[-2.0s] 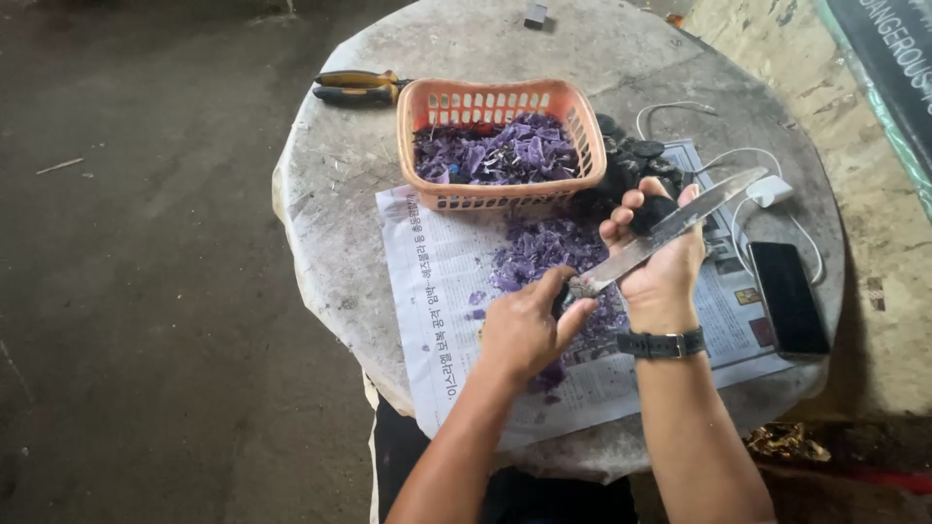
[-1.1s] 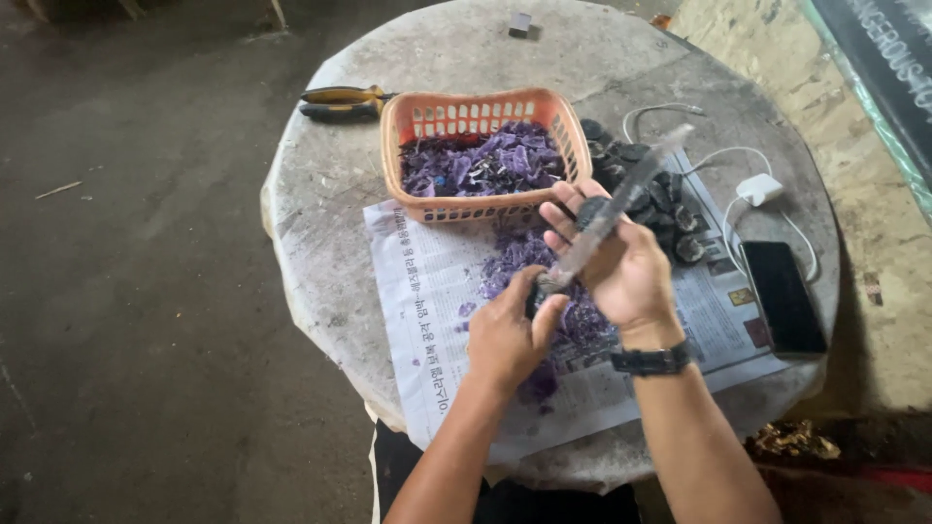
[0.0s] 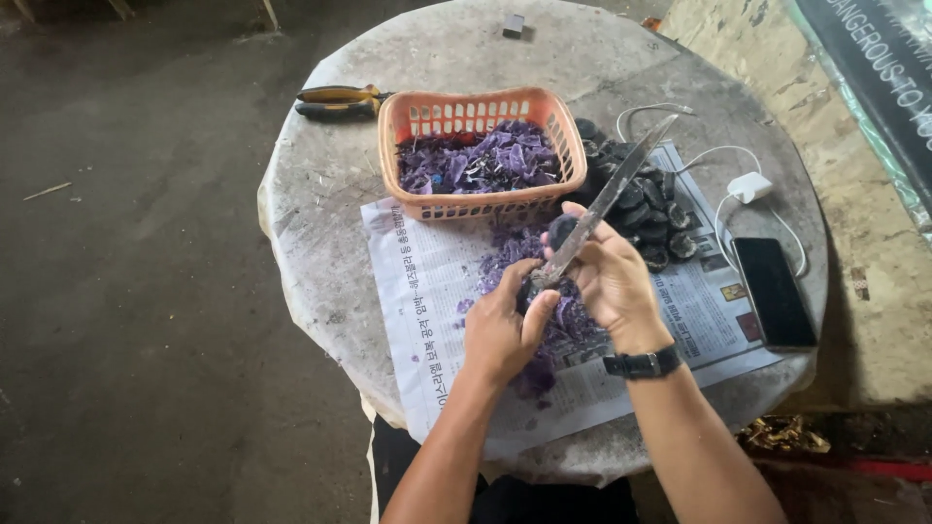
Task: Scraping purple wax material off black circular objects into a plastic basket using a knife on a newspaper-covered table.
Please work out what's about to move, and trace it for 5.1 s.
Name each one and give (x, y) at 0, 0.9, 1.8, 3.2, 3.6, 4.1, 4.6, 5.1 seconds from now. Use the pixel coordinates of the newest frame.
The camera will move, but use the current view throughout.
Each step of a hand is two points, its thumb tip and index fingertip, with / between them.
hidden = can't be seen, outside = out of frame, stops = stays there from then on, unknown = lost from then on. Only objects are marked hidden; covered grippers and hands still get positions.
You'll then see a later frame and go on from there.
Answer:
large knife with dark handle: (594, 215) (612, 224) (613, 219) (626, 230) (614, 240) (622, 220) (622, 222) (631, 224)
black wax-coated disc: (565, 233) (591, 248) (603, 253) (611, 231) (611, 229) (598, 218) (612, 220) (620, 228)
left hand: (555, 294)/(539, 265) (556, 302)/(548, 272) (558, 296)/(545, 270) (574, 297)/(560, 274) (576, 294)/(555, 274) (570, 292)/(553, 272) (573, 291)/(556, 277) (586, 294)/(554, 277)
right hand: (575, 249)/(568, 207) (613, 239)/(579, 208) (621, 234)/(588, 211) (674, 200)/(610, 207) (679, 208)/(607, 201) (631, 191)/(576, 191) (668, 193)/(607, 198) (669, 202)/(622, 210)

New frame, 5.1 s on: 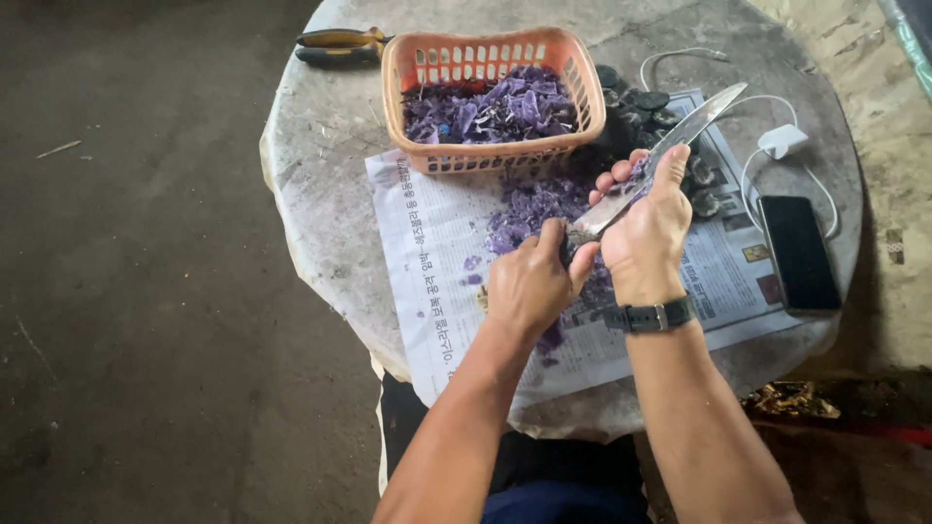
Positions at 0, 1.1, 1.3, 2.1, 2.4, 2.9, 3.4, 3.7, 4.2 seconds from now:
large knife with dark handle: (644, 175) (644, 175) (644, 179) (603, 155) (614, 149) (601, 138) (620, 155) (639, 164) (645, 161)
black wax-coated disc: (632, 179) (637, 174) (642, 175) (633, 179) (615, 186) (613, 177) (604, 155) (629, 164) (629, 170)
left hand: (592, 250)/(560, 232) (584, 250)/(556, 245) (587, 247)/(555, 246) (565, 233)/(543, 237) (569, 237)/(546, 237) (562, 230)/(543, 232) (568, 237)/(547, 238) (589, 233)/(555, 238) (596, 238)/(553, 239)
right hand: (687, 150)/(635, 160) (695, 144)/(635, 145) (701, 145)/(641, 150) (636, 176)/(609, 142) (599, 197)/(592, 179) (635, 149)/(602, 166) (675, 119)/(591, 126) (684, 132)/(623, 143) (689, 136)/(623, 146)

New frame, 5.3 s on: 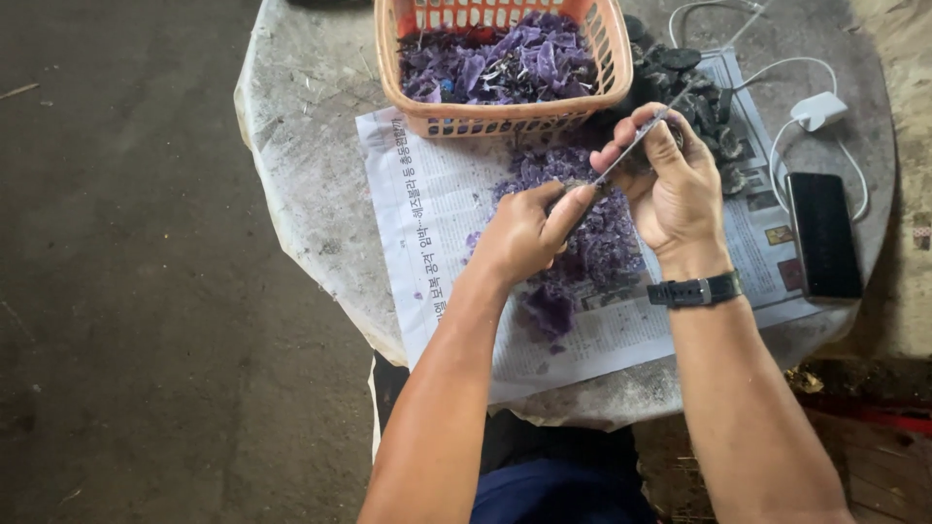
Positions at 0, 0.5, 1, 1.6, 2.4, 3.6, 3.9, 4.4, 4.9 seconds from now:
large knife with dark handle: (647, 128) (658, 117) (677, 127) (681, 123) (692, 125) (677, 112) (679, 115) (684, 118) (659, 109)
black wax-coated disc: (651, 143) (657, 148) (664, 137) (665, 137) (675, 137) (671, 149) (666, 161) (658, 162) (650, 152)
left hand: (591, 191)/(568, 229) (594, 197)/(572, 210) (597, 221)/(572, 214) (603, 216)/(570, 212) (624, 221)/(571, 214) (587, 212)/(568, 223) (587, 216)/(569, 222) (592, 219)/(572, 222) (581, 216)/(565, 212)
right hand: (654, 118)/(640, 115) (692, 104)/(644, 101) (699, 120)/(651, 91) (742, 95)/(659, 110) (748, 99)/(658, 114) (718, 128)/(645, 126) (667, 141)/(627, 142) (685, 124)/(638, 142) (671, 130)/(641, 106)

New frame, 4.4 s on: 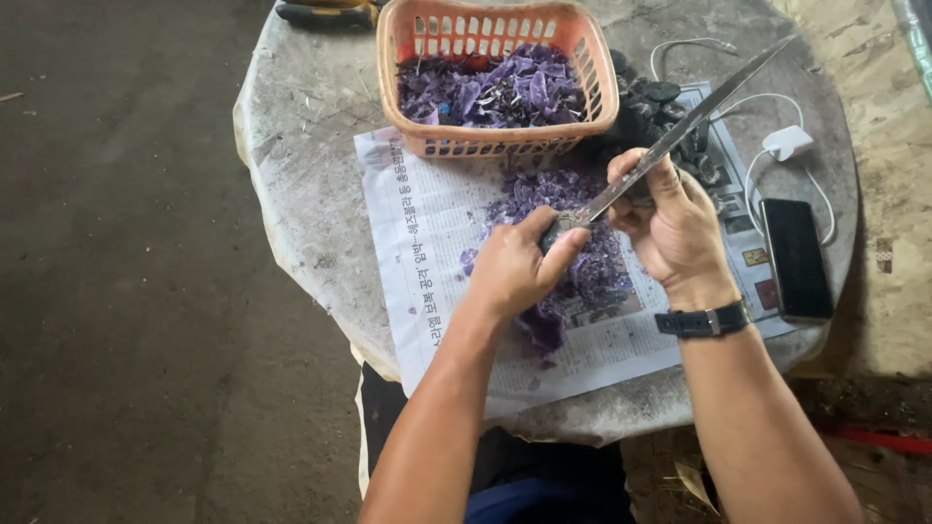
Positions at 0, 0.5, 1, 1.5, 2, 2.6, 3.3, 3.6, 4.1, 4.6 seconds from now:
large knife with dark handle: (664, 146) (641, 137) (665, 150) (660, 153) (678, 174) (661, 153) (681, 167) stops
black wax-coated disc: (641, 185) (634, 176) (606, 166) (623, 171) (638, 194) (639, 167) (638, 164) (636, 165) (649, 172) (640, 164)
left hand: (580, 236)/(561, 239) (570, 233)/(554, 230) (584, 245)/(556, 231) (581, 247)/(555, 228) (590, 257)/(565, 237) (580, 248)/(561, 235) (584, 256)/(561, 235) (585, 255)/(561, 239) stops
right hand: (665, 151)/(622, 166) (652, 156)/(625, 134) (624, 152)/(608, 130) (631, 169)/(617, 138) (638, 183)/(620, 166) (657, 180)/(650, 136) (687, 142)/(623, 135) (690, 140)/(626, 127) (753, 183)/(644, 160) (731, 162)/(644, 130)

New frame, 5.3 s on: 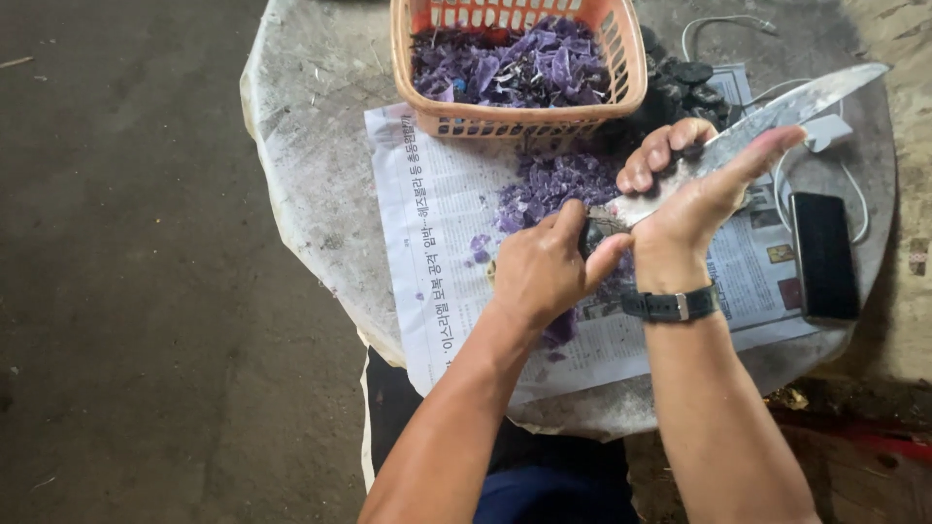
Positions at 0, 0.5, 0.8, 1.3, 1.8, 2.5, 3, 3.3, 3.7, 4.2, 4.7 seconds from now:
large knife with dark handle: (725, 148) (718, 138) (722, 150) (685, 141) (639, 101) (563, 110) (628, 119) (597, 150) (684, 179) (699, 178) (699, 160)
black wax-coated disc: (679, 163) (668, 168) (683, 170) (674, 163) (668, 5) hidden hidden hidden hidden hidden hidden
black wax-coated disc: hidden hidden hidden hidden hidden (505, 25) (619, 135) (648, 165) (666, 167) (693, 167) (680, 173)
left hand: (626, 242)/(574, 235) (625, 237)/(573, 232) (625, 240)/(575, 232) (604, 228)/(582, 214) (572, 197)/(557, 199) (521, 189)/(539, 195) (572, 225)/(544, 206) (571, 236)/(556, 210) (598, 258)/(580, 229) (618, 252)/(583, 236) (623, 243)/(582, 227)
right hand: (797, 143)/(676, 153) (798, 125)/(666, 151) (807, 141)/(680, 165) (653, 157)/(668, 150) outside (514, 33)/outside (627, 138)/(615, 123) (653, 168)/(648, 141) (705, 146)/(670, 113) (799, 153)/(689, 134) (785, 134)/(666, 132)

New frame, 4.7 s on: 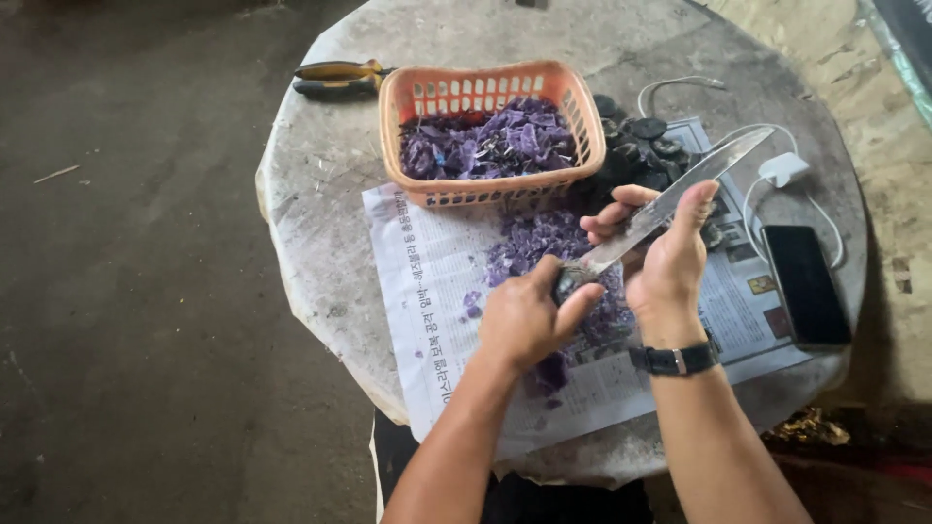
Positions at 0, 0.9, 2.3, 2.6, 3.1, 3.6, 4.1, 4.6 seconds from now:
large knife with dark handle: (652, 214) (631, 201) (666, 222) (641, 216) (675, 233) (666, 222) (678, 236) (671, 236)
black wax-coated disc: (635, 227) (618, 210) (641, 231) (624, 241) (625, 220) (623, 216) (647, 216) (643, 226)
left hand: (596, 293)/(560, 280) (580, 287)/(557, 279) (586, 302)/(562, 287) (581, 299)/(563, 282) (586, 313)/(562, 288) (588, 305)/(560, 280) (596, 308)/(555, 293) (598, 303)/(554, 292)
right hand: (715, 189)/(619, 193) (629, 215)/(611, 186) (631, 257)/(626, 209) (648, 239)/(627, 211) (650, 208)/(627, 173) (660, 214)/(630, 167) (739, 196)/(670, 180) (757, 208)/(657, 214)

